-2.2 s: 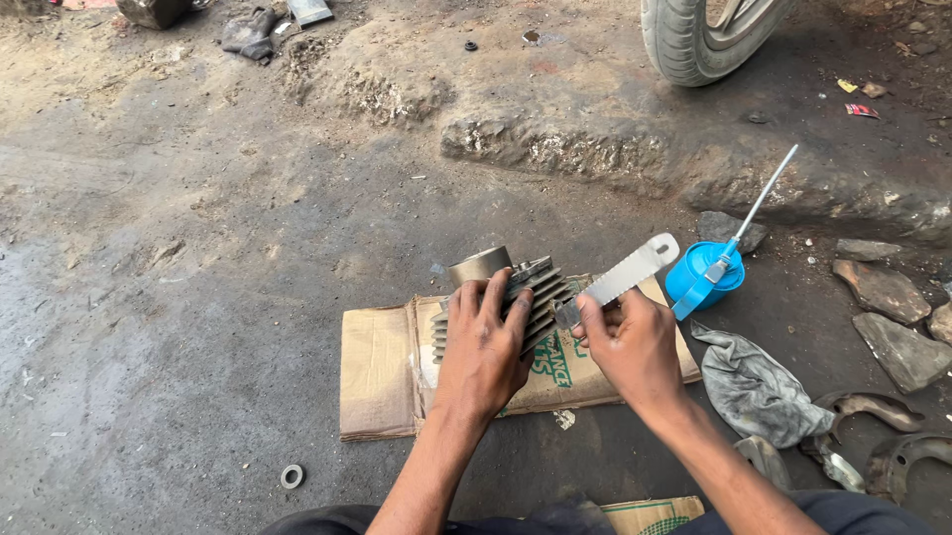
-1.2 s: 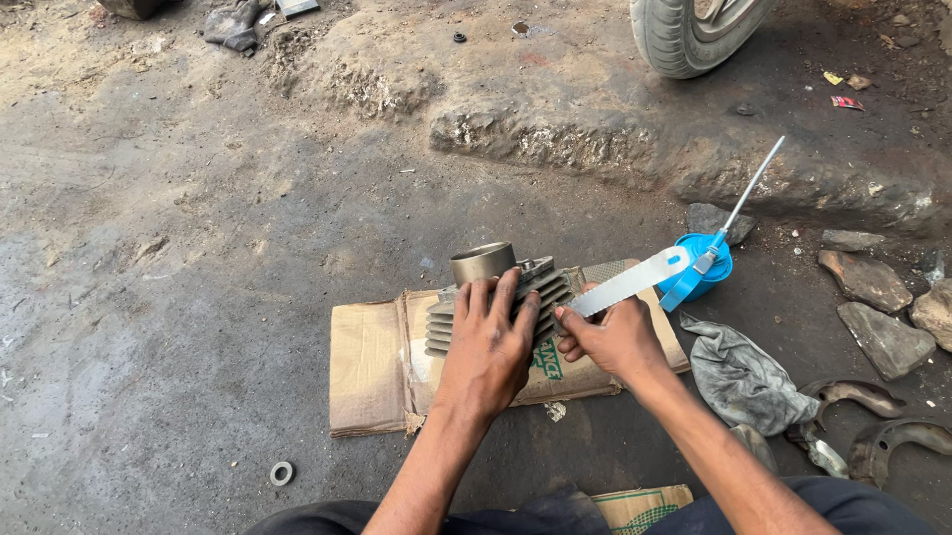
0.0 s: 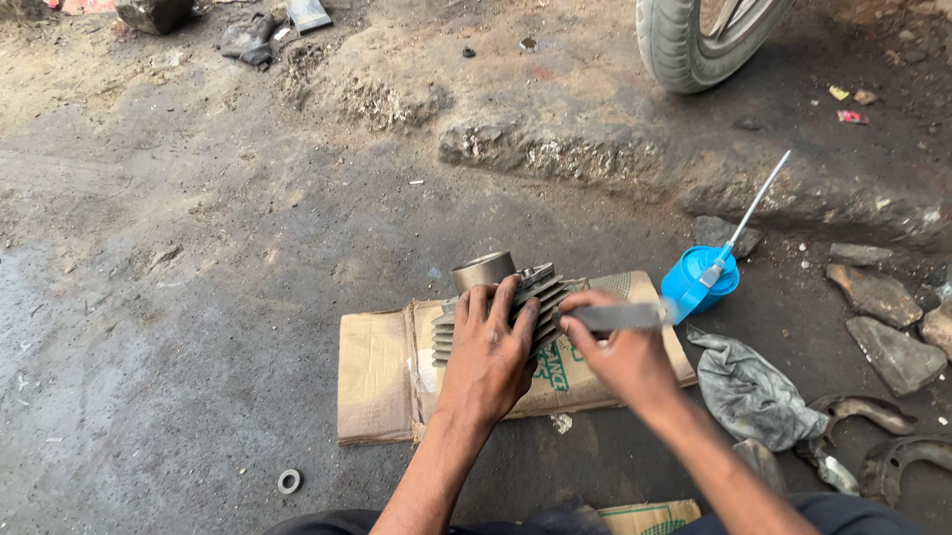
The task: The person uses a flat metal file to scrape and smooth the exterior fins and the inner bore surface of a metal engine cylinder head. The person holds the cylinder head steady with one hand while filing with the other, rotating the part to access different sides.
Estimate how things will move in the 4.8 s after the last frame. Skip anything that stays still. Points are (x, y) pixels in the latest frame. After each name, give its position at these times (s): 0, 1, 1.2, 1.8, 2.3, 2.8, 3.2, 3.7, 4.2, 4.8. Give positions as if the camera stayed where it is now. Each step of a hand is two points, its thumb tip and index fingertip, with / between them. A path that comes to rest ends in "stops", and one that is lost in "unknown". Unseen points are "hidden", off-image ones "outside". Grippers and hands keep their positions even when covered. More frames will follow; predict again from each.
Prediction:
finned metal engine cylinder: (497, 306) (507, 306) (510, 305) (500, 306) (498, 307) (499, 304) (498, 301) (487, 288) (493, 291) (462, 303)
flat serrated metal file blade: (619, 317) (539, 391) (530, 400) (546, 387) (525, 397) (545, 390) (513, 468) (496, 464) (566, 402) (608, 286)
left hand: (521, 355)/(531, 296) (519, 358)/(522, 299) (523, 347)/(528, 299) (520, 352)/(528, 300) (512, 350)/(525, 299) (509, 355)/(516, 293) (513, 354)/(513, 291) (505, 329)/(493, 283) (513, 339)/(494, 266) (461, 315)/(404, 278)
right hand: (568, 323)/(568, 307) (556, 375)/(551, 332) (543, 385)/(543, 337) (564, 372)/(543, 328) (532, 440)/(534, 346) (572, 483)/(520, 356) (551, 393)/(535, 342) (526, 450)/(500, 423) (570, 414)/(577, 391) (605, 290)/(601, 287)

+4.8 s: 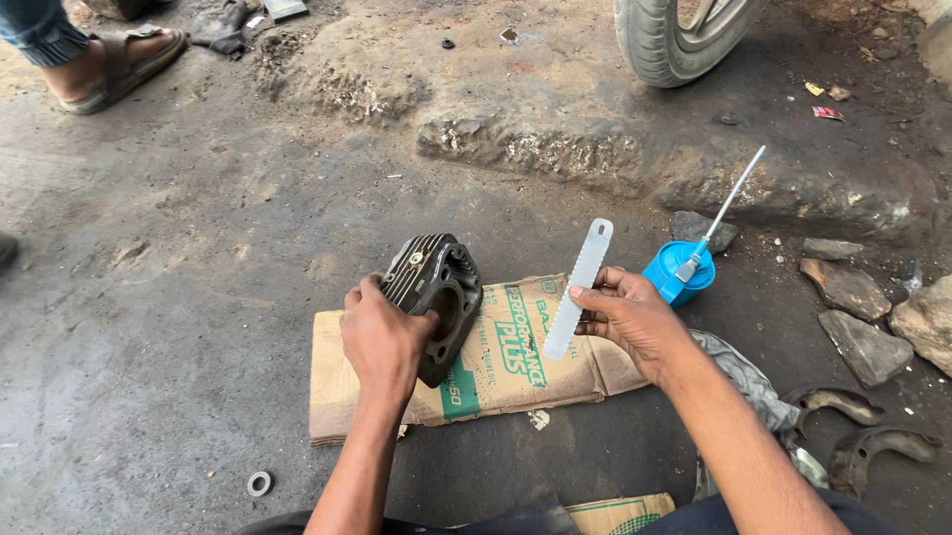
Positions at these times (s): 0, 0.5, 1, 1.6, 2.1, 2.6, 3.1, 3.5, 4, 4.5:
finned metal engine cylinder: (433, 306) (475, 329) (482, 326) (476, 317) (476, 317) (476, 317) (476, 317) (476, 317) (487, 326) (489, 324)
flat serrated metal file blade: (579, 288) (590, 272) (591, 269) (529, 318) (532, 291) (542, 304) (539, 303) (538, 308) (564, 288) (591, 274)
left hand: (433, 318)/(375, 281) (453, 330)/(424, 339) (450, 303)/(395, 281) (524, 356)/(493, 331) (506, 380)/(469, 346) (484, 385)/(444, 345) (483, 386)/(442, 342) (472, 374)/(430, 336) (479, 326)/(422, 321) (470, 307)/(421, 327)
right hand: (576, 291)/(573, 288) (583, 275)/(586, 268) (581, 277)/(591, 267) (528, 321)/(533, 313) (530, 294)/(537, 285) (540, 307)/(546, 297) (537, 306)/(544, 295) (537, 311)/(542, 300) (559, 294)/(568, 286) (581, 276)/(592, 266)

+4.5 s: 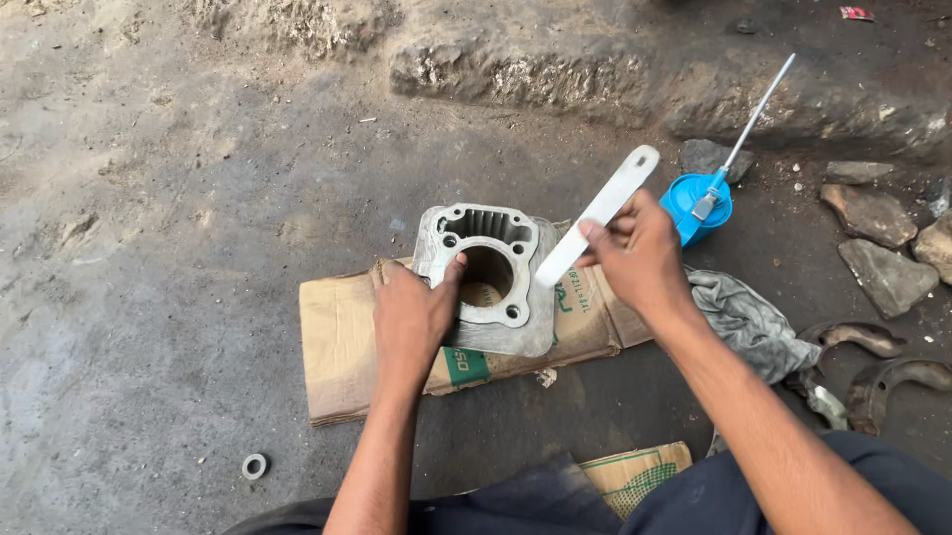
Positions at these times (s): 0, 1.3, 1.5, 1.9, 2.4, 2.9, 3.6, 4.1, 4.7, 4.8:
finned metal engine cylinder: (483, 279) (494, 272) (498, 275) (505, 274) (501, 266) stops
flat serrated metal file blade: (597, 217) (617, 218) (563, 284) (635, 223) (612, 256) (586, 254) (623, 220) (592, 257) (574, 258) (586, 228)
left hand: (461, 263)/(409, 288) (465, 258)/(423, 258) (463, 253)/(426, 257) (458, 252)/(421, 260) (442, 260)/(407, 278) (444, 262)/(406, 273) (439, 262)/(405, 272) stops
right hand: (584, 220)/(596, 208) (583, 244)/(602, 232) (558, 297)/(575, 283) (600, 250)/(621, 241) (599, 260)/(609, 243) (576, 260)/(587, 254) (606, 221)/(626, 225) (581, 267)/(597, 263) (563, 274)/(585, 264) (575, 241)/(595, 233)

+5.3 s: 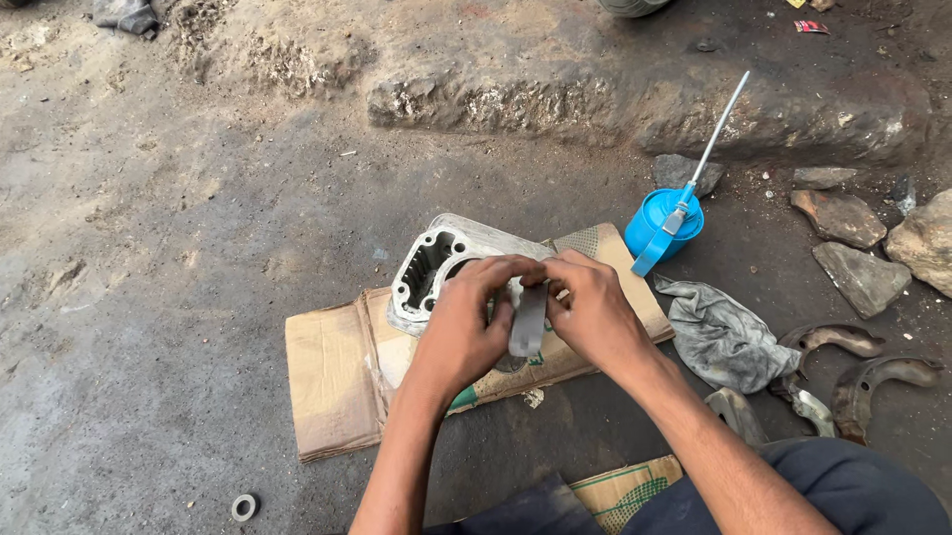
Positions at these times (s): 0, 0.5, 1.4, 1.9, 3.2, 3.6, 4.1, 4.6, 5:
flat serrated metal file blade: (530, 317) (567, 262) (574, 258) (581, 265) (578, 250) (587, 230) (587, 239) (590, 243) (572, 232)
left hand: (506, 301)/(523, 261) (552, 366)/(509, 260) (533, 361)/(476, 259) (529, 353)/(483, 303) (533, 359)/(490, 285) (535, 362)/(495, 292) (532, 362)/(496, 294) stops
right hand: (545, 294)/(528, 275) (543, 305)/(560, 298) (555, 297)/(568, 285) (552, 302)/(570, 294) (551, 300)/(564, 291) (561, 284)/(576, 280) (550, 290)/(566, 292) (547, 295)/(556, 307) (551, 289)/(561, 279)

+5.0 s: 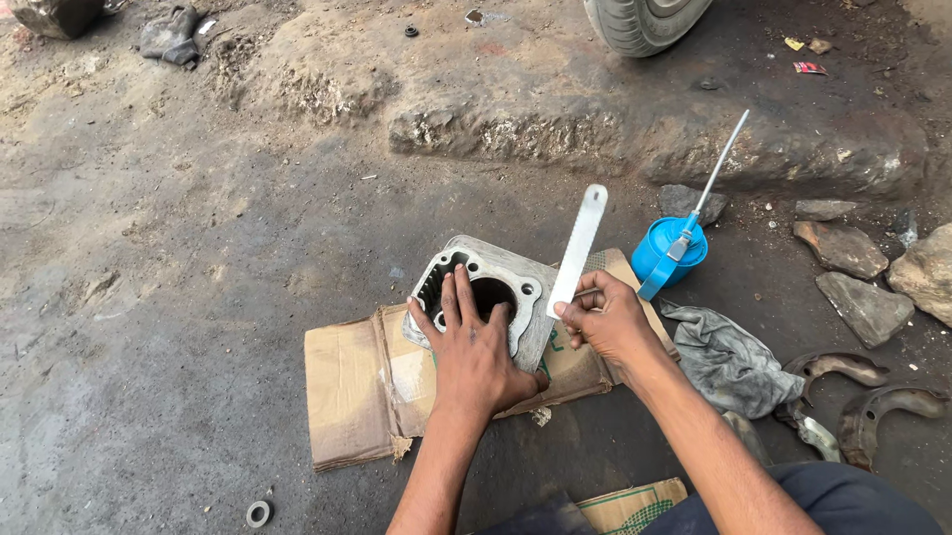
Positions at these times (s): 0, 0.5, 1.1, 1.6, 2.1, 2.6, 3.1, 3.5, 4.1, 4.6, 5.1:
finned metal engine cylinder: (485, 306) (486, 306) (487, 305) (485, 304) (491, 310) (508, 295) (510, 297) stops
flat serrated metal file blade: (577, 254) (566, 275) (554, 385) (545, 466) (544, 458) (595, 254) (610, 258) (543, 352) (593, 306) (594, 296) (601, 315)
left hand: (533, 381)/(504, 314) (536, 384)/(504, 315) (536, 379)/(503, 313) (539, 382)/(504, 310) (502, 403)/(491, 324) (557, 362)/(496, 298) (544, 372)/(519, 307) (522, 364)/(514, 312) (538, 373)/(517, 312) (535, 374)/(517, 315) (531, 381)/(516, 321)
right hand: (557, 309)/(567, 299) (545, 314)/(561, 313) (548, 331)/(562, 335) (549, 439)/(546, 433) (563, 452)/(548, 446) (607, 267)/(603, 251) (581, 272)/(593, 260) (572, 333)/(558, 315) (575, 309)/(576, 283) (573, 293)/(567, 274) (594, 313)/(585, 300)

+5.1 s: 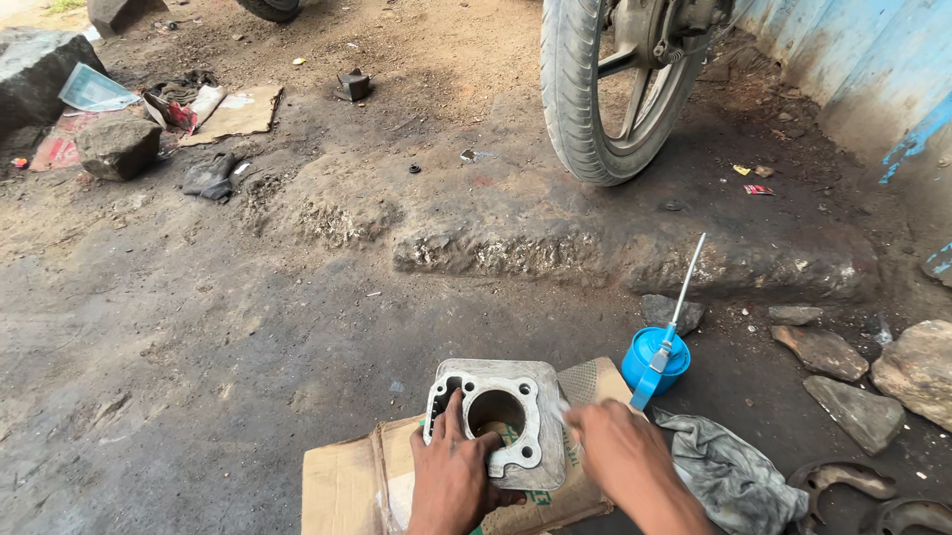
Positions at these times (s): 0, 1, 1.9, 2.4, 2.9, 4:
finned metal engine cylinder: (495, 421) (496, 419) (496, 418) (496, 416) (482, 406) (486, 404)
flat serrated metal file blade: (588, 431) (639, 426) (608, 438) (608, 424) (596, 412) (604, 415)
left hand: (520, 507)/(503, 438) (515, 497)/(500, 431) (528, 498)/(501, 421) (529, 499)/(501, 427) (528, 475)/(482, 406) (511, 480)/(479, 397)
right hand: (580, 430)/(571, 414) (603, 415)/(590, 394) (579, 442)/(563, 408) (576, 427)/(564, 397) (560, 410)/(551, 380) (568, 416)/(552, 386)

